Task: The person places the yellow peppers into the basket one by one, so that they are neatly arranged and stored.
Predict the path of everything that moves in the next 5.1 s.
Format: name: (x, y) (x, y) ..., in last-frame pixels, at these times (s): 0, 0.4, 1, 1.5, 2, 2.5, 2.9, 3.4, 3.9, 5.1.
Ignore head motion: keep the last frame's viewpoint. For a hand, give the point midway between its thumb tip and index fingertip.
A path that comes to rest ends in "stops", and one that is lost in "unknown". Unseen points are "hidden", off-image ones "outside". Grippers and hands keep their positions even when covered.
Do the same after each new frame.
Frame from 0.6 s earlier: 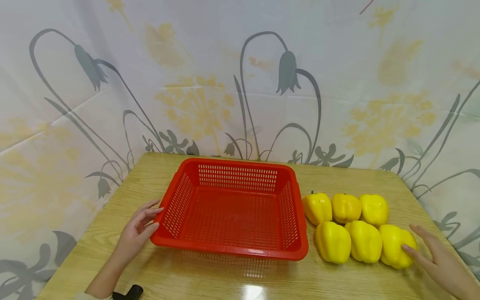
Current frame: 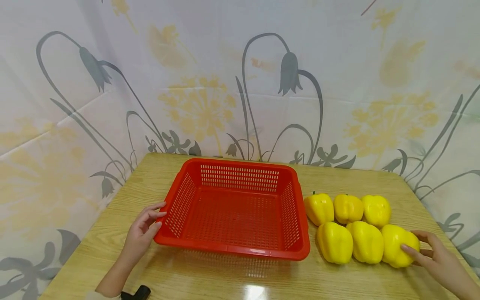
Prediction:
yellow bell pepper: (400, 246) (400, 245) (402, 238) (403, 232) (401, 228) (388, 219) (376, 209) (358, 202) (336, 197) (297, 187)
right hand: (408, 236) (408, 235) (412, 230) (413, 224) (411, 220) (398, 212) (387, 203) (367, 195) (345, 190) (305, 178)

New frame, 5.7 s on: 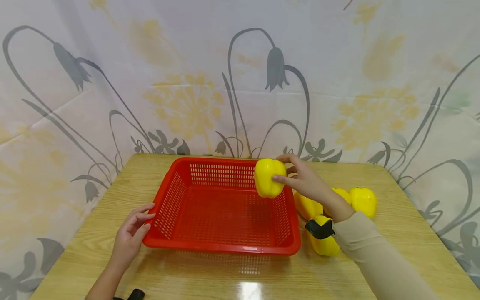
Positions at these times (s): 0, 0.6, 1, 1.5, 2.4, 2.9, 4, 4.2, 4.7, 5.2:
yellow bell pepper: (269, 178) (248, 175) (237, 175) (222, 180) (208, 198) (197, 192) stops
right hand: (276, 169) (254, 166) (242, 168) (227, 172) (213, 189) (204, 184) (213, 177) (215, 177) (226, 181) (248, 186)

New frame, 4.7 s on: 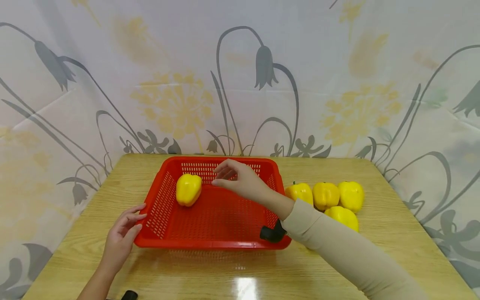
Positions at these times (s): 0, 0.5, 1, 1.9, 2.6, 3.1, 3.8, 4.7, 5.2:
yellow bell pepper: (343, 221) (343, 221) (343, 221) (343, 221) (343, 221) (343, 221) (340, 226) (340, 217) (339, 207)
right hand: (217, 179) (240, 184) (268, 190) (304, 200) (322, 204) (333, 206) (335, 210) (338, 201) (336, 191)

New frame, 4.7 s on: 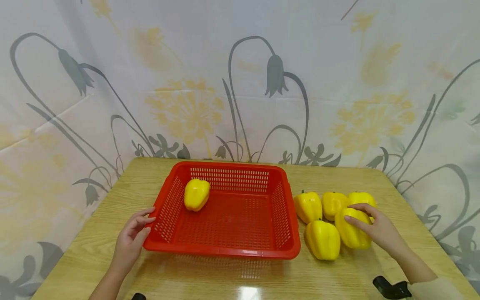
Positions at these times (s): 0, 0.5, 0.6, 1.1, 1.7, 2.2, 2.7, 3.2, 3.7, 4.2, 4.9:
yellow bell pepper: (353, 227) (351, 217) (349, 216) (334, 207) (311, 198) (291, 188) (267, 184) (244, 186) (230, 191) (227, 196) (221, 197)
right hand: (348, 211) (347, 200) (345, 198) (332, 191) (308, 181) (287, 174) (264, 171) (242, 174) (227, 179) (224, 183) (226, 185)

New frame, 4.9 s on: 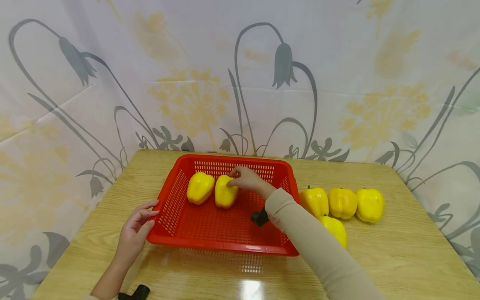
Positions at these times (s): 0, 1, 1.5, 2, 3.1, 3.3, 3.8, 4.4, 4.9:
yellow bell pepper: (334, 232) (334, 232) (334, 232) (334, 232) (334, 232) (334, 232) (334, 232) (338, 243) (335, 246)
right hand: (230, 180) (236, 171) (248, 178) (265, 186) (309, 208) (314, 212) (323, 219) (326, 236) (327, 239)

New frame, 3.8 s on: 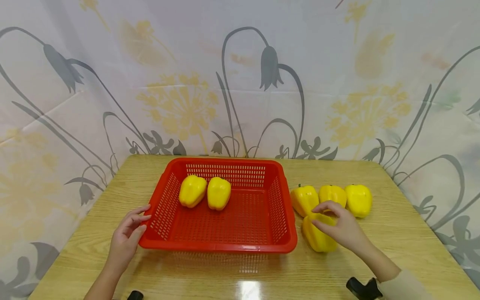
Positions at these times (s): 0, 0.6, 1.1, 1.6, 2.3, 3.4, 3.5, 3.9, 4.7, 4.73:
yellow bell pepper: (319, 233) (318, 233) (316, 236) (319, 232) (320, 209) (288, 186) (284, 185) (267, 178) (241, 178) (241, 178)
right hand: (314, 216) (317, 232) (318, 235) (321, 231) (324, 209) (294, 185) (290, 183) (273, 178) (245, 175) (244, 175)

